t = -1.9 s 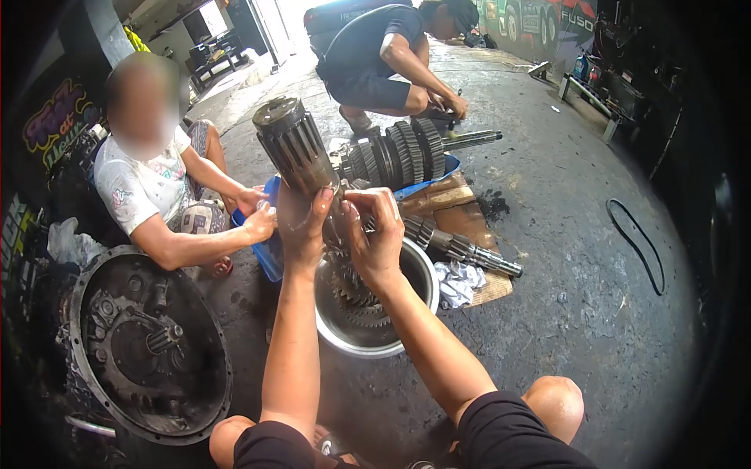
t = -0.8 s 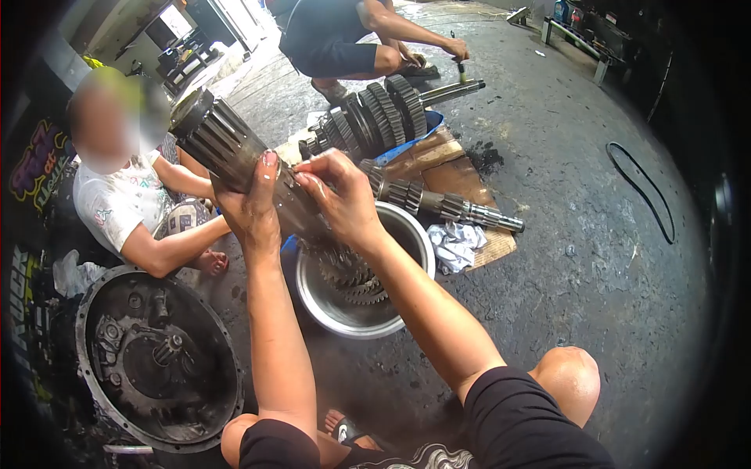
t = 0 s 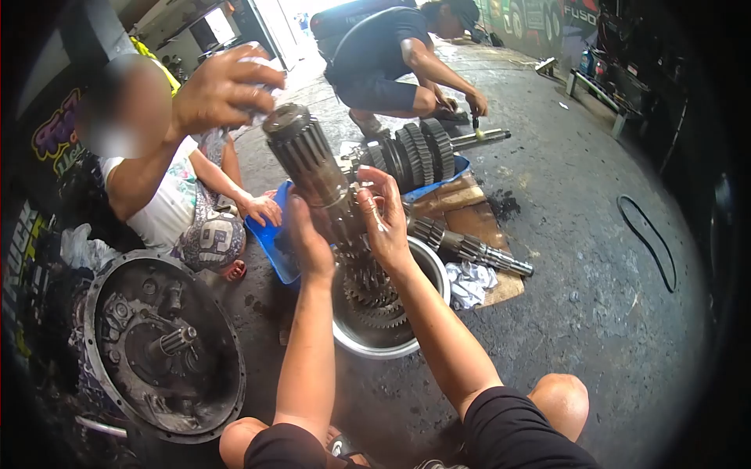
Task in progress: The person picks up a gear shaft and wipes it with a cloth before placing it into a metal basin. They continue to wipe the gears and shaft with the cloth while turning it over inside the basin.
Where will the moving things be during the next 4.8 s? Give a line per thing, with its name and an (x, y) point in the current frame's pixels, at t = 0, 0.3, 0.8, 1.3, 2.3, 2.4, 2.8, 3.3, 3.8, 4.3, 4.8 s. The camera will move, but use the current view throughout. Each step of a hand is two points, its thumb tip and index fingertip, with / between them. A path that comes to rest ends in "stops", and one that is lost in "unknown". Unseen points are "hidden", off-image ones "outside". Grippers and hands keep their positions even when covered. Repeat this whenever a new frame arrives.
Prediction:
splined steel gear shaft: (344, 223) (337, 224) (342, 227) (346, 228) (348, 222) (346, 218) (319, 191) (345, 185) (366, 205) (365, 188) (347, 183)
white wiping cloth: (261, 73) (261, 73) (261, 73) (261, 73) (261, 73) (261, 73) (286, 137) (288, 145) (274, 153) (273, 144) (261, 144)
left hand: (294, 200)/(313, 183) (297, 208)/(310, 191) (280, 197)/(303, 181) (298, 205)/(311, 188) (319, 199)/(314, 172) (322, 200)/(313, 174) (265, 120)/(228, 95) (303, 111)/(287, 96) (294, 143)/(274, 111) (307, 122)/(285, 99) (269, 99)/(260, 100)
right hand: (357, 192)/(356, 181) (350, 191)/(338, 180) (358, 181)/(350, 188) (355, 180)/(341, 189) (355, 102)/(364, 70) (353, 84)/(352, 57) (277, 106)/(273, 91) (524, 235)/(519, 232) (595, 382)/(599, 379) (566, 318)/(569, 307) (479, 204)/(469, 182)

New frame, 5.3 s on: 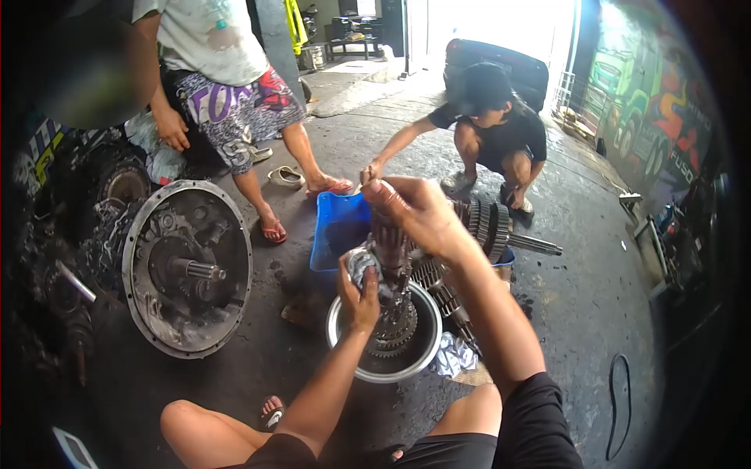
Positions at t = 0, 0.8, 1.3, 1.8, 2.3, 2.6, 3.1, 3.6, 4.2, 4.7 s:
splined steel gear shaft: (392, 276) (391, 258) (385, 268) (386, 271) (385, 275) (383, 273) (382, 277) (386, 280) (386, 280) (380, 276)
white wiping cloth: (365, 270) (379, 246) (369, 259) (373, 255) (368, 261) (366, 267) (370, 270) (372, 273) (373, 261) (373, 265)
left hand: (373, 264)/(356, 246) (374, 249)/(355, 232) (373, 258)/(374, 238) (384, 278)/(391, 243) (386, 272)/(379, 243) (380, 287)/(384, 243) (371, 286)/(384, 260) (404, 282)/(378, 248) (389, 278)/(384, 244) (362, 257)/(379, 269)
right hand: (370, 189)/(370, 188) (327, 191)/(344, 173) (341, 193)/(342, 179) (335, 203)/(340, 188) (327, 212)/(337, 191) (329, 215)/(337, 193) (326, 219)/(337, 196) (324, 218)/(334, 192) (330, 216)/(340, 196) (325, 211)/(336, 196)

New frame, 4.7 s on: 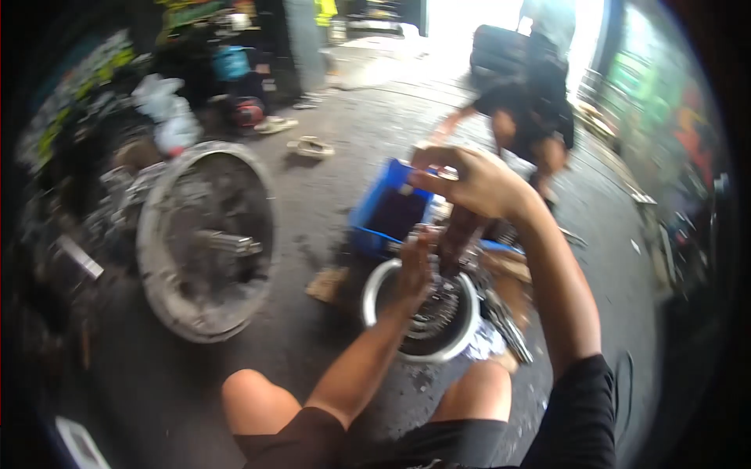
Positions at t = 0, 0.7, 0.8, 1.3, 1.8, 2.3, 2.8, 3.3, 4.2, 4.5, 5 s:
splined steel gear shaft: (452, 256) (447, 252) (446, 248) (449, 255) (437, 252) (432, 252) (431, 257) (448, 250) (441, 252) (439, 255) (457, 254)
white wiping cloth: (427, 244) (433, 257) (433, 253) (434, 259) (413, 256) (412, 263) (407, 248) (433, 256) (454, 242) (454, 238) (470, 237)
left hand: (424, 234)/(437, 248) (432, 246)/(439, 249) (430, 243)/(434, 243) (431, 247)/(441, 253) (440, 204)/(456, 209) (412, 259)/(417, 243) (426, 228)/(446, 232) (451, 281)/(450, 240) (443, 277)/(438, 224) (498, 191)/(482, 125) (525, 221)/(514, 205)
right hand: (419, 181)/(422, 167) (442, 164)/(451, 174) (439, 162)/(444, 164) (437, 167)/(450, 170) (414, 165)/(430, 162) (403, 155)/(420, 165) (410, 156)/(425, 166) (431, 159)/(444, 164) (451, 234)/(435, 232) (450, 231)/(432, 235) (461, 237)/(451, 232)

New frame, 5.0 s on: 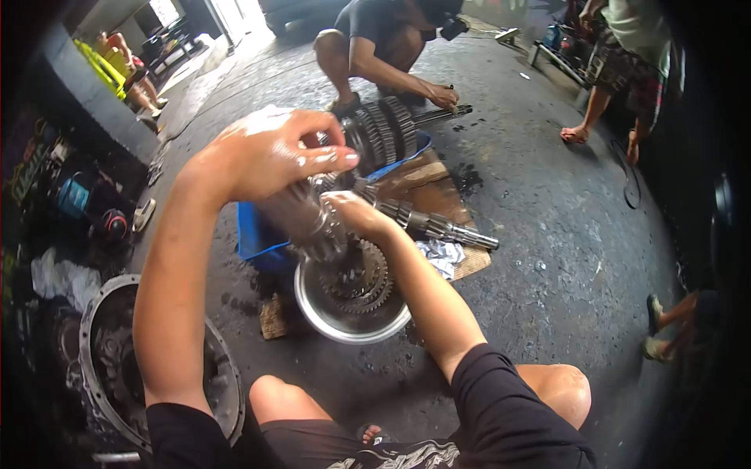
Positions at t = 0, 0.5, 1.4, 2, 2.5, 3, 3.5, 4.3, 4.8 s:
splined steel gear shaft: (323, 234) (325, 242) (319, 234) (351, 231) (350, 225) (362, 229) (347, 223) (348, 227) (337, 232)
white wiping cloth: (334, 197) (350, 224) (339, 218) (383, 225) (361, 255) (357, 244) (348, 235) (351, 240) (370, 268)
left hand: (346, 160)/(328, 148) (362, 162)/(333, 142) (347, 151)/(336, 142) (345, 146)/(337, 137) (343, 137)/(335, 128) (349, 135)/(337, 122) (338, 130)/(330, 117) (336, 134)/(330, 117) (333, 133)/(333, 124)
right hand: (324, 206)/(313, 207) (354, 225)/(340, 214) (342, 226)/(337, 210) (379, 243)/(383, 222) (367, 256)/(364, 245) (357, 249)/(354, 246) (354, 234)/(350, 236) (349, 237)/(347, 235) (367, 290)/(380, 268)

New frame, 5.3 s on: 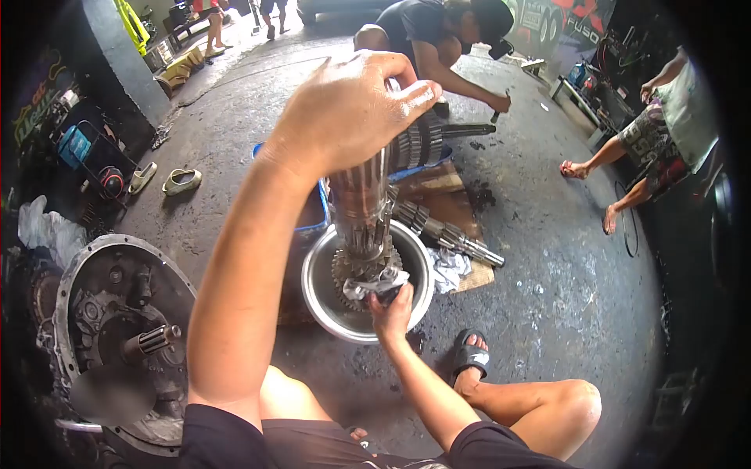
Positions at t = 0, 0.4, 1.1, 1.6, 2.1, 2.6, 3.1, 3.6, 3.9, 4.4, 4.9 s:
splined steel gear shaft: (364, 229) (356, 239) (362, 240) (368, 222) (399, 212) (394, 216) (320, 242) (316, 247) (316, 249) (321, 245) (337, 241)
white wiping cloth: (375, 285) (370, 283) (366, 277) (368, 280) (383, 273) (374, 278) (353, 287) (351, 273) (359, 262) (346, 267) (344, 264)
left hand: (429, 107)/(399, 104) (447, 106)/(415, 102) (405, 82)/(400, 90) (331, 226)/(334, 196) (394, 287)/(345, 245) (389, 285)/(343, 247) (350, 283)/(343, 273) (360, 283)/(347, 265) (358, 252)/(363, 235) (358, 291)/(350, 269) (355, 290)/(349, 270)
right hand: (371, 295)/(398, 282) (361, 294)/(399, 277) (364, 289)/(387, 249) (370, 292)/(395, 249) (379, 277)/(391, 253) (431, 141)/(421, 117) (279, 132)/(294, 124) (276, 136)/(297, 125) (281, 130)/(292, 126) (282, 135)/(292, 127) (273, 153)/(288, 139)

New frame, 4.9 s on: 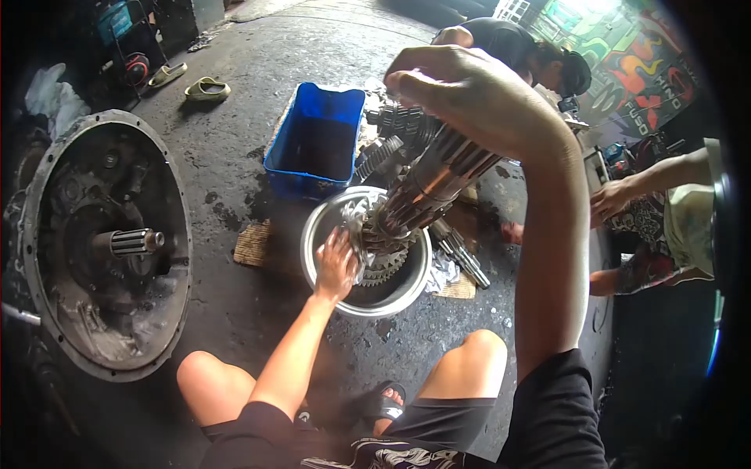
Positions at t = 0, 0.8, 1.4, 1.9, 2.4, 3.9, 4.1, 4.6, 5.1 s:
splined steel gear shaft: (413, 202) (485, 238) (396, 194) (372, 195) (392, 173) (387, 180) (383, 177) (381, 170) (390, 168)
white wiping cloth: (353, 229) (347, 230) (342, 232) (350, 245) (388, 211) (361, 230) (364, 228) (359, 240) (372, 232)
left hand: (354, 257)/(356, 236) (341, 225)/(348, 222) (360, 249)/(354, 240) (371, 265)/(363, 253) (369, 215)/(384, 213) (364, 229)/(360, 212) (374, 214)/(372, 204) (353, 225)/(358, 212) (389, 206)/(397, 207)
right hand: (399, 90)/(402, 85) (458, 125)/(434, 108) (442, 105)/(411, 74) (447, 99)/(418, 66) (445, 119)/(430, 73) (415, 166)/(425, 87) (415, 168)/(425, 85) (425, 69)/(435, 64) (441, 85)/(427, 63)

